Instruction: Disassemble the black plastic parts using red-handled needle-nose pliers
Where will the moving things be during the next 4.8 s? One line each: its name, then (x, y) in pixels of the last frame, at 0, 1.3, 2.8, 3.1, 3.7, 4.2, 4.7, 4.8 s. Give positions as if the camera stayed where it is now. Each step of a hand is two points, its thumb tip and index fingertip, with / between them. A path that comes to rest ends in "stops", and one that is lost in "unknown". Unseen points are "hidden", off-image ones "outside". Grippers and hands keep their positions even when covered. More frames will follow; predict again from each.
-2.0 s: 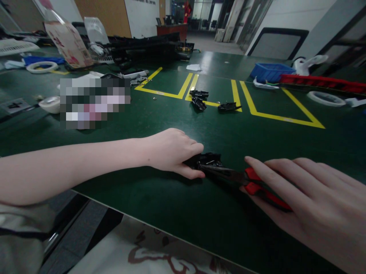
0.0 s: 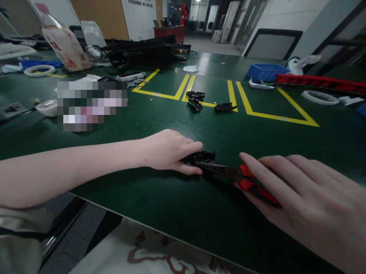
red-handled needle-nose pliers: (242, 177) (241, 171) hidden (240, 168) (241, 172) stops
left hand: (200, 172)/(190, 156) (197, 185)/(188, 157) (199, 174)/(192, 155) (196, 173)/(192, 155) (191, 182)/(191, 157) (191, 181)/(192, 156) (192, 177)/(194, 155) (193, 177)/(195, 155)
right hand: (252, 179)/(244, 159) (243, 178)/(237, 156) unknown

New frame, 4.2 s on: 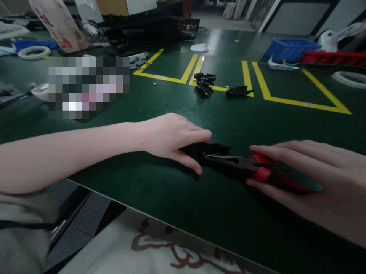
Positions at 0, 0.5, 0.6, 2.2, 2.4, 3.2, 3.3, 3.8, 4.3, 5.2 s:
red-handled needle-nose pliers: (257, 166) (258, 167) (258, 167) (267, 164) (267, 161) (262, 170) (260, 171) (258, 174) (246, 153) (238, 134)
black plastic part: (206, 152) (206, 151) (206, 150) (205, 155) (205, 156) (206, 158) (207, 159) (208, 157) (204, 149) (210, 134)
left hand: (199, 173)/(201, 146) (200, 169)/(202, 145) (201, 169)/(203, 145) (202, 177)/(190, 148) (199, 179)/(190, 149) (196, 181)/(197, 151) (196, 181)/(198, 152) (200, 177)/(198, 148) (206, 165)/(198, 142) (217, 146)/(199, 133)
right hand: (254, 173)/(253, 151) (260, 178)/(252, 154) (259, 178)/(250, 154) (260, 177)/(264, 149) (262, 175)/(267, 143) (259, 179)/(256, 157) (263, 180)/(253, 159) (262, 183)/(260, 173) (252, 161)/(255, 155) (245, 139)/(244, 131)

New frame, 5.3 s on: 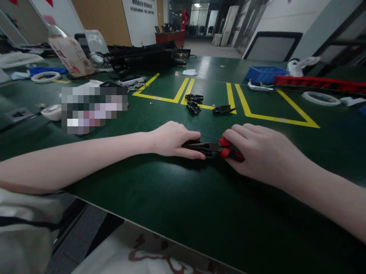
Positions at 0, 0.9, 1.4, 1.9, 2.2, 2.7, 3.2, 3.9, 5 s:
red-handled needle-nose pliers: (220, 148) (225, 152) (227, 151) (230, 148) (229, 148) (228, 151) (229, 152) (229, 154) (228, 157)
black plastic part: (197, 148) (194, 151) (194, 156) (194, 156) (194, 156) (194, 156) (194, 156) (195, 158) (190, 157)
left hand: (204, 158)/(189, 146) (200, 166)/(191, 147) (199, 168)/(190, 146) (195, 143)/(193, 140) (193, 144)/(195, 141) (192, 148)/(192, 148) (190, 150)/(190, 152) (189, 152)/(187, 152) (190, 167)/(191, 152)
right hand: (228, 151)/(225, 144) (231, 156)/(229, 149) (229, 159)/(232, 153) (229, 160)/(231, 156) (229, 159)/(229, 156) (228, 162)/(231, 160) (228, 164)/(231, 161) (228, 166)/(230, 161) (230, 168)/(233, 165)

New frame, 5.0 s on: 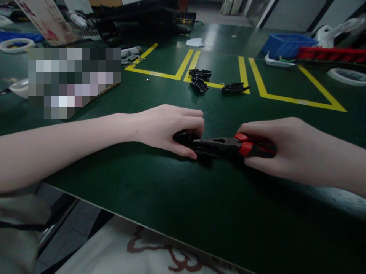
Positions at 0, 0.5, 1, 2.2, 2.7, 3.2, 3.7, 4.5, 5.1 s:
left hand: (194, 155)/(196, 138) (194, 157)/(189, 139) (195, 158)/(186, 140) (197, 159)/(188, 140) (196, 158)/(188, 141) (196, 161)/(188, 142) (195, 142)/(190, 139) (188, 142)/(191, 139) (182, 160)/(193, 142)
right hand: (241, 157)/(244, 153) (244, 153)/(247, 146) (242, 157)/(246, 150) (237, 158)/(244, 153) (241, 157)/(245, 154) (239, 156)/(243, 148) (241, 156)/(245, 148) (242, 157)/(246, 150) (239, 158)/(244, 151)

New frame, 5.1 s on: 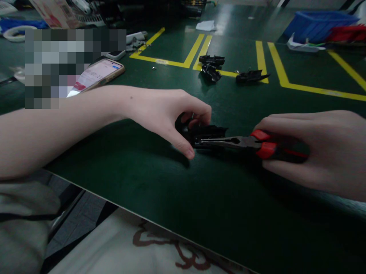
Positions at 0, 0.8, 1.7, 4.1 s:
red-handled needle-nose pliers: (258, 142) (256, 143) (258, 144) (267, 149)
black plastic part: (205, 137) (202, 138) (203, 139) (201, 145)
left hand: (191, 154)/(203, 136) (197, 153)/(188, 139) (195, 161)/(189, 136) (194, 168)/(183, 139)
right hand: (255, 155)/(260, 147) (256, 154)/(261, 148) (260, 155)/(266, 150) (262, 166)/(263, 152)

